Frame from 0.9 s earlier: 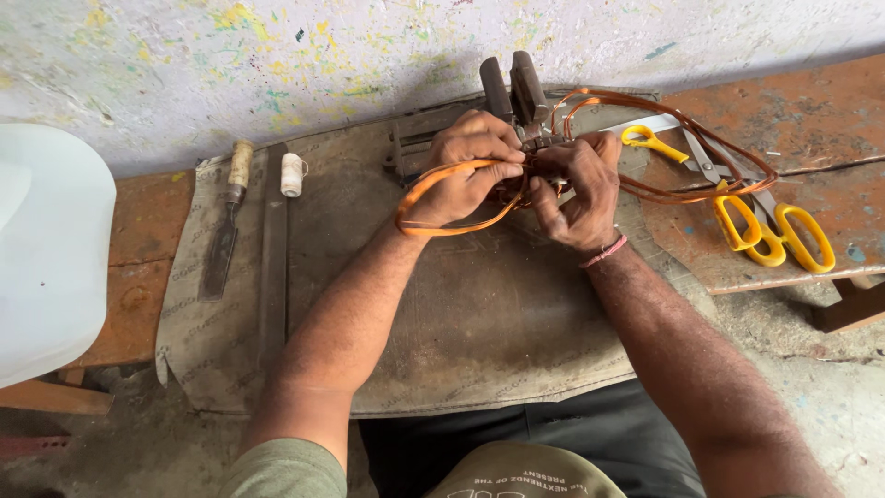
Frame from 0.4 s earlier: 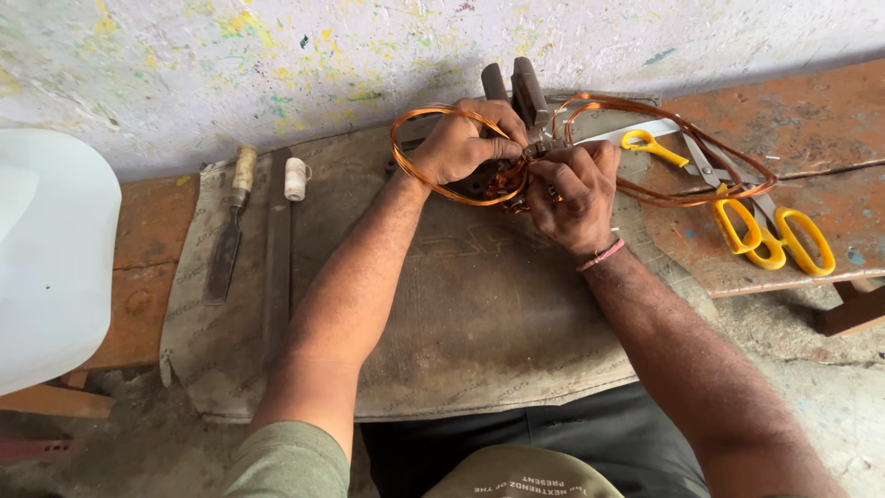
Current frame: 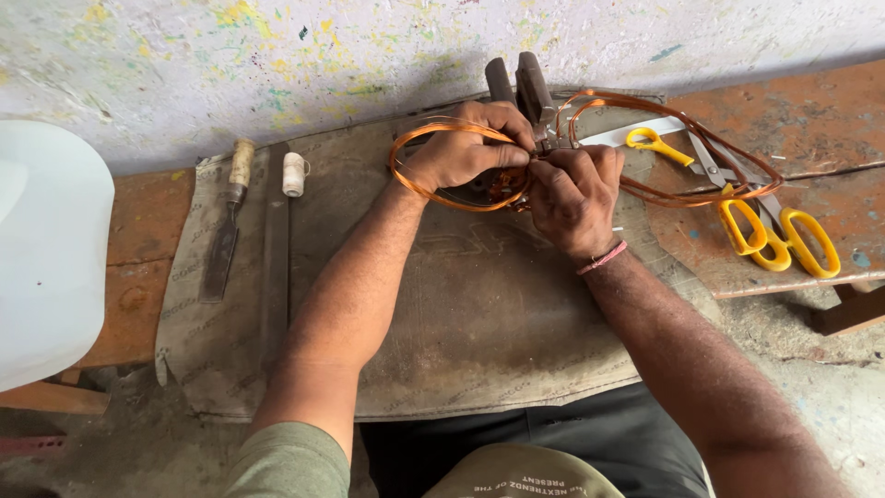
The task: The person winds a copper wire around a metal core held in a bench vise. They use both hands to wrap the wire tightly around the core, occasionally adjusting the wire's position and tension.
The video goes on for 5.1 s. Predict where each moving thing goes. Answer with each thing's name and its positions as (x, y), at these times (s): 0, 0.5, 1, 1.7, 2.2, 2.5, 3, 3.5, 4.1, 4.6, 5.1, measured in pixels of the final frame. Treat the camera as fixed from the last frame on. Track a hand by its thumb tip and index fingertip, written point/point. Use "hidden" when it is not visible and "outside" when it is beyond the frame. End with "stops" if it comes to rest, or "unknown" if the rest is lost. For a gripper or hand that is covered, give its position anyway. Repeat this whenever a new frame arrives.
copper wire loop: (456, 165) (469, 163) (476, 168) (474, 162) (586, 213) (572, 212) (554, 222) (541, 228) (567, 244) stops
left hand: (528, 157)/(526, 149) (522, 137)/(511, 134) (520, 133)/(516, 130) (521, 131)/(513, 130) (531, 136)/(533, 130) (535, 135)/(545, 135) (538, 139)/(548, 139) (549, 141)/(535, 136) (552, 163)/(522, 150) (553, 159)/(541, 143) (555, 162)/(532, 147)
right hand: (538, 175)/(532, 161) (554, 177)/(544, 158) (554, 186)/(545, 154) (503, 245)/(494, 193) (638, 268)/(611, 242) (602, 261)/(583, 246) (547, 283)/(558, 249) (531, 299)/(551, 295) (602, 281)/(586, 262) stops

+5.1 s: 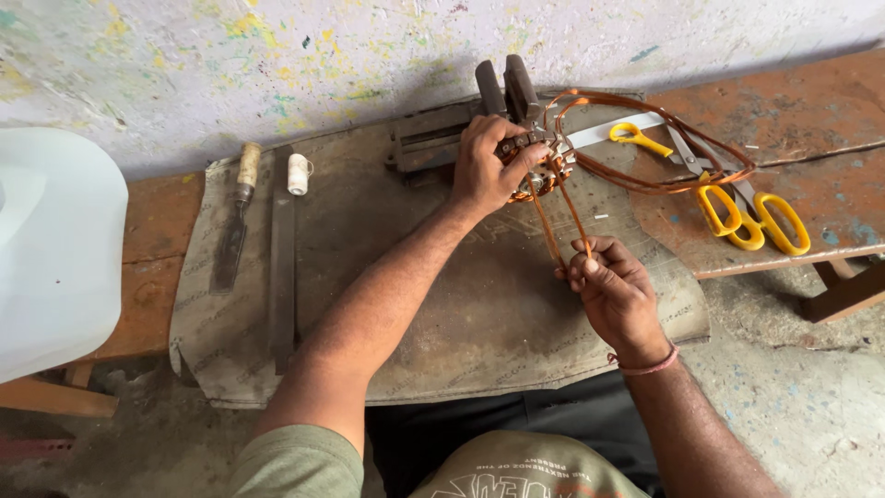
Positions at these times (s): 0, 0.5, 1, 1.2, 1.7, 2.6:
copper wire loop: (561, 228) (559, 231) (518, 226) (517, 227) (471, 156) (470, 145)
left hand: (543, 148)/(522, 137) (556, 201)/(561, 187) (529, 191)/(536, 185) (528, 190)/(532, 184) (511, 147)/(511, 137) (513, 130)/(505, 129)
right hand: (591, 261)/(578, 245) (578, 272)/(570, 247) (547, 144)/(535, 136) (544, 153)/(535, 140) (525, 163)/(523, 153) (527, 169)/(517, 151)

